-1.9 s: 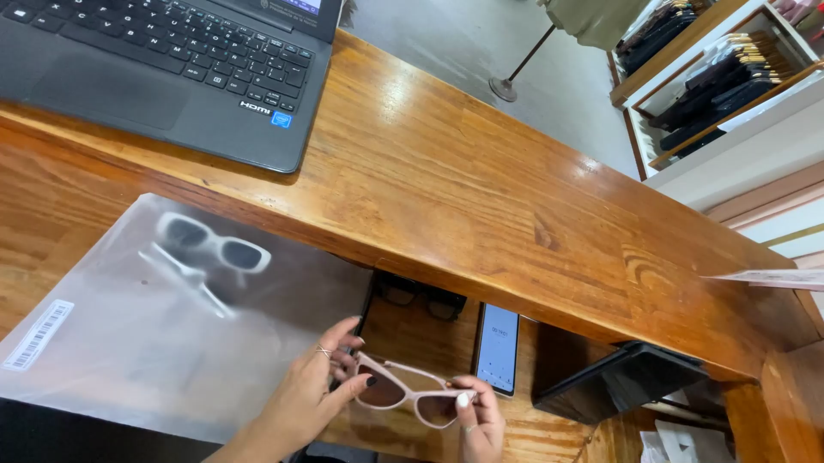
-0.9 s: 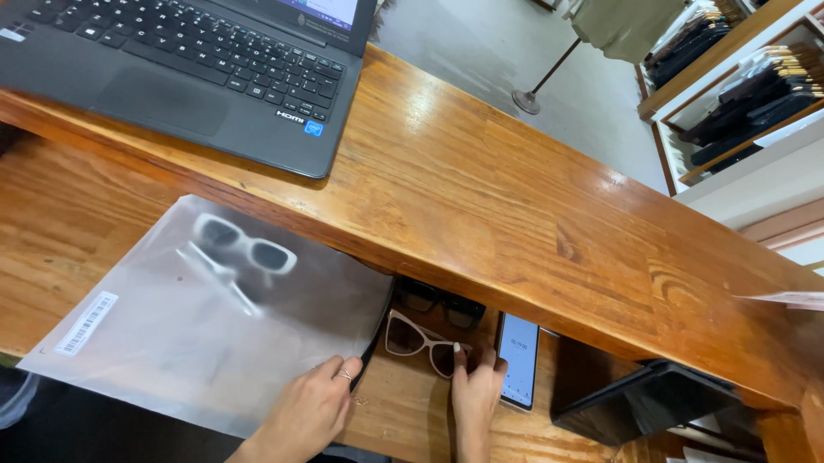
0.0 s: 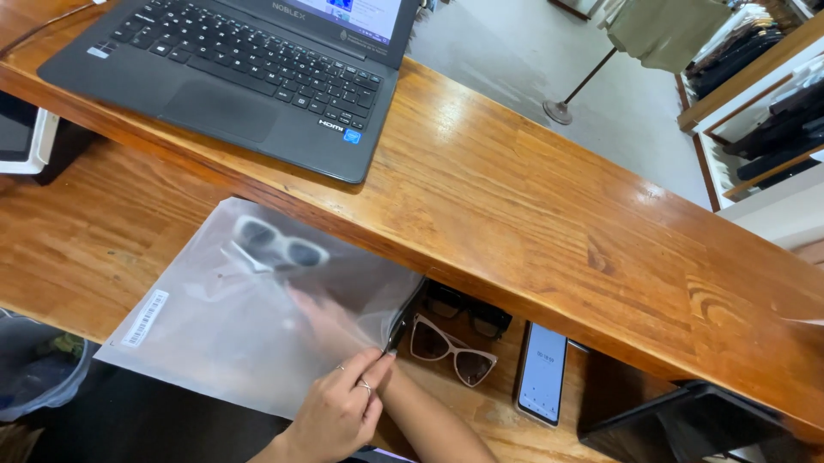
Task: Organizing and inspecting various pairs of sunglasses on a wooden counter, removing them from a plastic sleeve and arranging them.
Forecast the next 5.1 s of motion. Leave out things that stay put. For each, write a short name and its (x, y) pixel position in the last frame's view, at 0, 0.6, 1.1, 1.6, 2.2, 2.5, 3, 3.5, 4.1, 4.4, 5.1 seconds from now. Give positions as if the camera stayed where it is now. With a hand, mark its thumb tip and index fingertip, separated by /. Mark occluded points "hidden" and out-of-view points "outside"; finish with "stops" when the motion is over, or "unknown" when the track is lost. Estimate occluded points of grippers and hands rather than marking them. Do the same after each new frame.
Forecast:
white rectangular sunglasses: (263, 271) (270, 279) (390, 348) (441, 393) (439, 389) (431, 397) (440, 377) (454, 384) (441, 376) (440, 377) (450, 392)
left hand: (371, 391)/(390, 355) (364, 392)/(388, 355) (334, 360)/(351, 327) (399, 380)/(410, 358) (401, 373)/(405, 330) (364, 373)/(392, 359) (373, 365)/(387, 344) (389, 374)/(418, 351) (385, 393)/(413, 370) (367, 377)/(415, 376) (405, 410)/(418, 359)
right hand: (304, 314)/(311, 294) (330, 327)/(324, 293) (420, 360)/(416, 345) (480, 397)/(473, 382) (481, 411)/(475, 393) (501, 412)/(494, 394) (504, 420)/(507, 402) (512, 422)/(528, 396) (469, 403)/(471, 378) (476, 404)/(475, 375) (445, 435)/(451, 396)

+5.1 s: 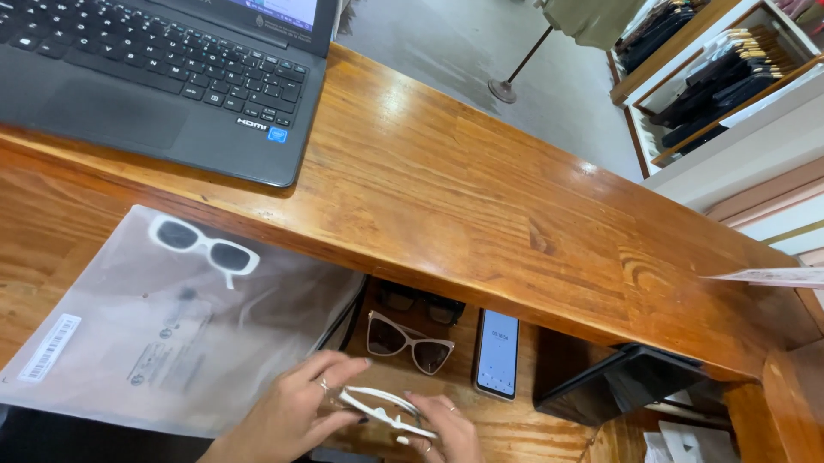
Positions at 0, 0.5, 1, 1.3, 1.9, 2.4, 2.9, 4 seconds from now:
white rectangular sunglasses: (385, 412) (401, 393) stops
white rectangular sunglasses: (203, 246) (203, 246) (203, 246) (203, 246) (203, 246) (195, 262) (324, 334) (379, 412)
frosted plastic zip bag: (179, 328) (179, 328) (176, 331) (179, 331) (179, 335) (170, 324) (160, 320) (174, 316)
left hand: (358, 417)/(367, 364) (364, 424)/(357, 360) (317, 387)/(327, 373) (286, 388)/(309, 353) (309, 392)/(329, 347) (288, 387)/(312, 332) (250, 386)/(274, 323) (347, 409)/(354, 384)
right hand: (402, 434)/(405, 394) (421, 399)/(429, 391) (416, 390)/(434, 373) (441, 392)/(453, 378) (221, 285)/(219, 240) (238, 294)/(248, 268) (364, 351)/(362, 327) (407, 443)/(422, 412)

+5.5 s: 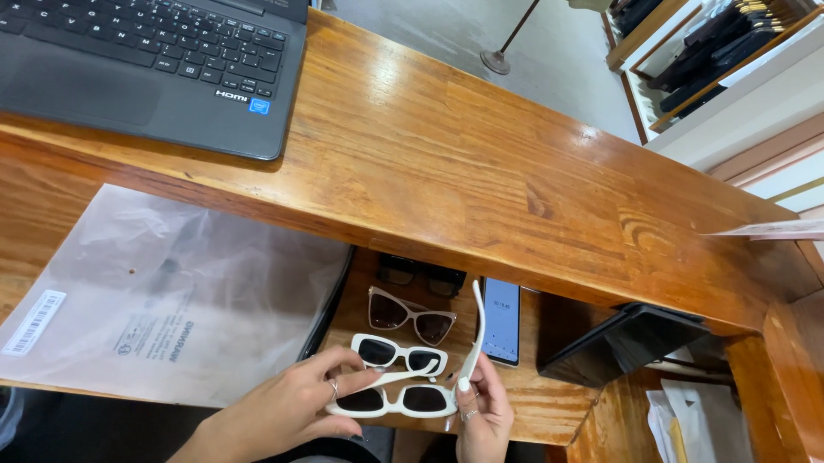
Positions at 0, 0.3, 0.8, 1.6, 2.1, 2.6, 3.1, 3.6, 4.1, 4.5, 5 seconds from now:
white rectangular sunglasses: (400, 355) (400, 355) (400, 355) (400, 355) (400, 355) (400, 355) (403, 347) (402, 371) (411, 374) (422, 378) (446, 355)
white rectangular sunglasses: (393, 399) (388, 400) (400, 386) (426, 285) (418, 284) stops
left hand: (361, 429)/(381, 374) (361, 407)/(363, 375) (353, 367)/(362, 357) (394, 285)/(365, 325) (390, 285)/(357, 319) (373, 292)/(356, 265) (344, 376)/(347, 363) (374, 376)/(375, 337) (373, 377)/(379, 362) (385, 396)/(384, 337) (320, 354)/(310, 336)
right hand: (462, 384)/(478, 350) (441, 414)/(415, 382) (450, 395)/(449, 380) (464, 285)/(463, 280) (456, 282)/(456, 277) (451, 293)/(457, 281) (411, 375)/(423, 347) (414, 391)/(419, 371) (457, 388)/(451, 364) (466, 382)/(454, 363) (492, 383)/(485, 365)

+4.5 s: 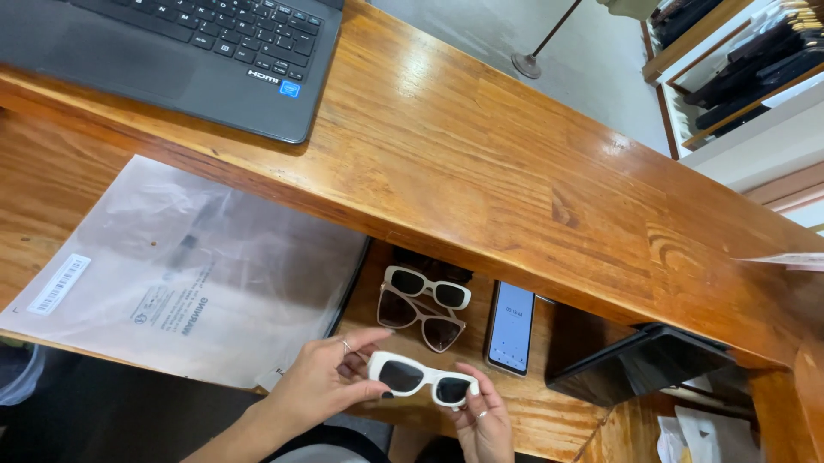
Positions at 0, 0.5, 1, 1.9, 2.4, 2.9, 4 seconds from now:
white rectangular sunglasses: (426, 379) (453, 359) (436, 360) (425, 363) (399, 365) (288, 304) (217, 222)
frosted plastic zip bag: (193, 278) (193, 278) (204, 283) (209, 286) (203, 287) (214, 289) (198, 287)
left hand: (387, 394)/(391, 334) (326, 345)/(318, 326) (332, 358)/(316, 343) (309, 348)/(326, 323) (298, 356)/(309, 319) (296, 379)/(331, 326) (310, 371)/(318, 322)
right hand: (470, 388)/(459, 368) (497, 392)/(491, 373) (480, 391)/(475, 373) (468, 394)/(464, 378) (444, 391)/(440, 375) (339, 313)/(336, 300) (335, 338)/(327, 330)

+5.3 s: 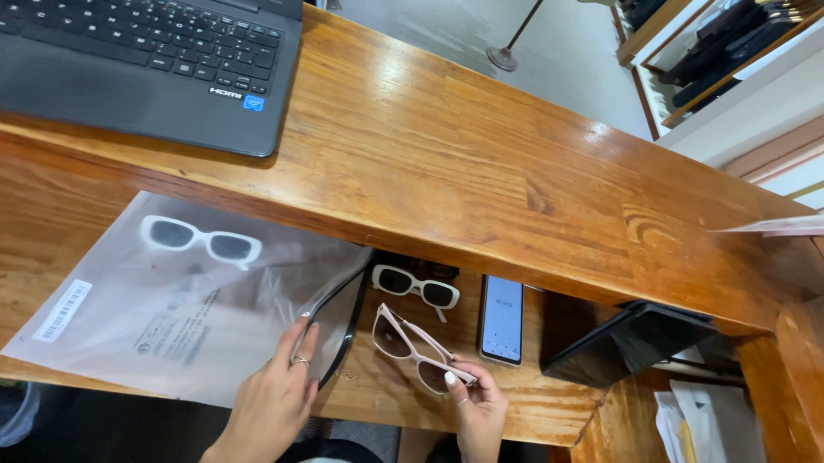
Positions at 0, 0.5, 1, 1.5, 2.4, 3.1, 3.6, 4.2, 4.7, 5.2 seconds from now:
pink cat-eye sunglasses: (417, 356) (272, 322) (195, 267) (189, 275) stops
white rectangular sunglasses: (416, 286) (416, 286) (416, 286) (416, 286) (426, 320) (403, 376) (442, 366) (346, 351) (199, 322) (149, 317)
left hand: (312, 383)/(312, 331) (314, 389)/(327, 332) (318, 381)/(327, 332) (301, 373)/(317, 333) (365, 372)/(359, 323) (364, 347)/(341, 380) (338, 379)/(346, 368) (320, 378)/(333, 332) (318, 387)/(331, 332) (304, 379)/(311, 325)
right hand: (449, 376)/(454, 365) (331, 323)/(322, 313) (298, 297)/(293, 293) (362, 325)/(358, 318) (462, 332)/(469, 328) (455, 372)/(449, 364) (498, 381)/(494, 380) (400, 345)/(399, 337) (255, 324)/(246, 307) (294, 333)/(302, 343)

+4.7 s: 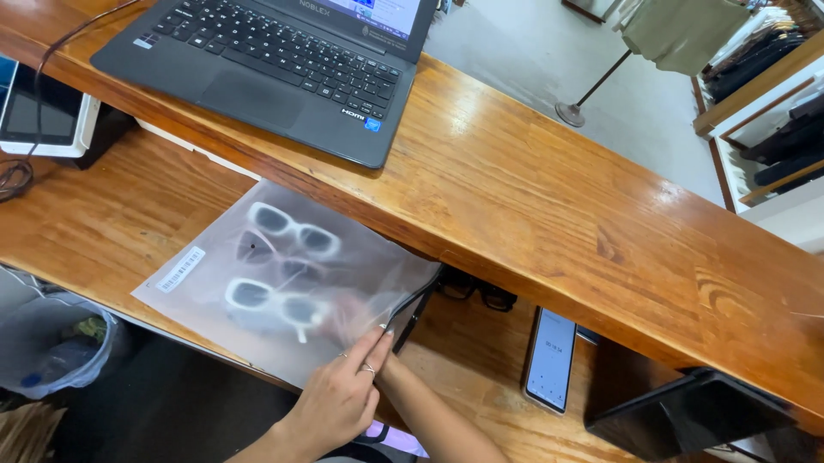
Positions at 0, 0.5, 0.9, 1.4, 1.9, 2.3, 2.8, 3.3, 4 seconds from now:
white rectangular sunglasses: (276, 302) (243, 287) stops
black-framed glasses: (476, 291) (476, 291) (473, 294) (467, 308) (461, 379) (443, 395) (502, 394) (444, 387) (353, 335)
left hand: (367, 383)/(389, 334) (355, 374)/(371, 324) (362, 376)/(378, 340) (364, 370)/(371, 334) (409, 380)/(385, 353) (408, 362)/(383, 375) (377, 382)/(383, 374) (357, 380)/(392, 339) (366, 394)/(399, 347)
right hand: (315, 317)/(310, 300) (347, 332)/(353, 343) (487, 303)/(513, 287) (480, 327)/(496, 317) (512, 397)/(508, 386) (490, 415)/(487, 401) (552, 431)/(552, 424) (496, 404)/(496, 398) (405, 319)/(393, 308)

